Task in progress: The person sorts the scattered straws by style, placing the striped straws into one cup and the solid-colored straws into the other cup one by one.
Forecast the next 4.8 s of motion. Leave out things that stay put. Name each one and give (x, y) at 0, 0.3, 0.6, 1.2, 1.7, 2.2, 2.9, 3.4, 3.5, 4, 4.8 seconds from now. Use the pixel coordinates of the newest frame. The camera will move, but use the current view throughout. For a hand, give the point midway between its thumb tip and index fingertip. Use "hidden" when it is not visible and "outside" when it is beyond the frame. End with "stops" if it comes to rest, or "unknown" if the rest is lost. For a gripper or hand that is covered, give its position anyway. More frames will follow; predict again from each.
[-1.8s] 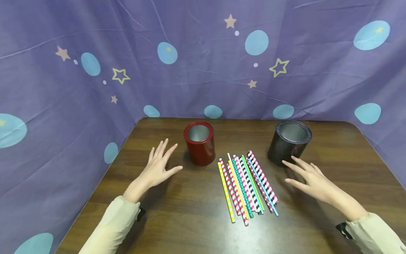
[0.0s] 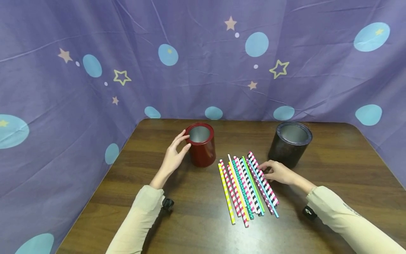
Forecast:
pink and white striped straw: (263, 178) (264, 178) (265, 178) (265, 176) (261, 172) (255, 167) (243, 156) (236, 146) (235, 144) (229, 133) (228, 120)
right hand: (256, 173) (255, 174) (254, 174) (255, 172) (253, 167) (246, 160) (237, 150) (232, 142) (231, 140) (226, 130) (222, 122)

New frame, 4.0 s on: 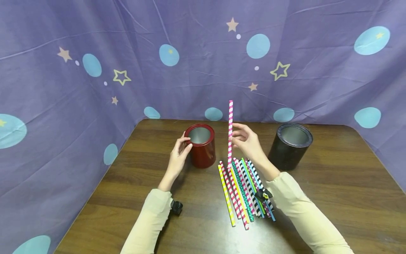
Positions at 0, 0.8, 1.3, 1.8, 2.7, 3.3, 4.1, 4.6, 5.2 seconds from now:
pink and white striped straw: (230, 134) (229, 121) (228, 118) (217, 125) (210, 136) stops
right hand: (226, 131) (223, 123) (221, 120) (213, 123) (237, 140) (243, 152) (250, 164) (254, 169) (253, 172)

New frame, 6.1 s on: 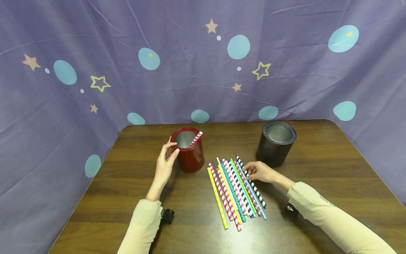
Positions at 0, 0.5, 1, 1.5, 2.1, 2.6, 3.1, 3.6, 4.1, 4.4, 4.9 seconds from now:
black and white striped straw: (251, 181) (251, 181) (251, 179) (251, 178) (251, 175) (245, 169) (239, 165) (234, 159) (230, 154) (228, 150) (224, 144)
right hand: (241, 175) (240, 174) (239, 173) (240, 171) (243, 165) (239, 159) (232, 156) (230, 153) (227, 149) (225, 147) (221, 143)

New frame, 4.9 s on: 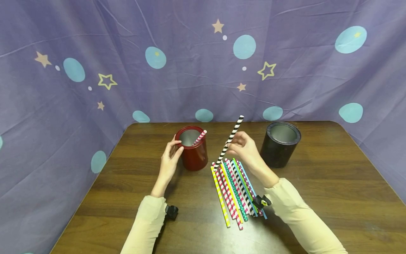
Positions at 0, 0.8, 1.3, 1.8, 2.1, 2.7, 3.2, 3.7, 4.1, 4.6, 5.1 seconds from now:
black and white striped straw: (228, 143) (223, 128) (217, 124) (212, 124) (210, 125) (201, 136) (197, 138) stops
right hand: (225, 142) (219, 127) (214, 123) (208, 123) (206, 124) (203, 127) (211, 133) (219, 144) (225, 151) (232, 161) (236, 168)

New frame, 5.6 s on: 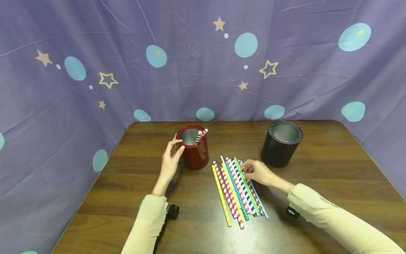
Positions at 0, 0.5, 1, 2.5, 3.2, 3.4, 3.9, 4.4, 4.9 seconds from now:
maroon polka-dot straw: (251, 187) (250, 187) (250, 187) (252, 184) (253, 181) (253, 178) (250, 173) (245, 166) (237, 155)
right hand: (238, 172) (239, 174) (239, 175) (240, 174) (242, 170) (242, 168) (240, 162) (237, 155) (232, 145)

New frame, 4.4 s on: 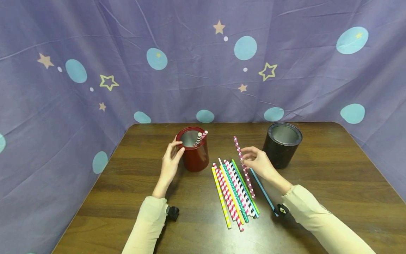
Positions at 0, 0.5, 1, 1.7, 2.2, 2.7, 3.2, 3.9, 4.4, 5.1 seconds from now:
maroon polka-dot straw: (244, 167) (237, 156) (232, 147) (228, 136) (222, 128) (216, 126) (212, 126) (208, 128) (202, 138) (202, 138)
right hand: (237, 156) (232, 146) (230, 140) (228, 130) (222, 125) (216, 124) (211, 124) (207, 124) (206, 128) (215, 140)

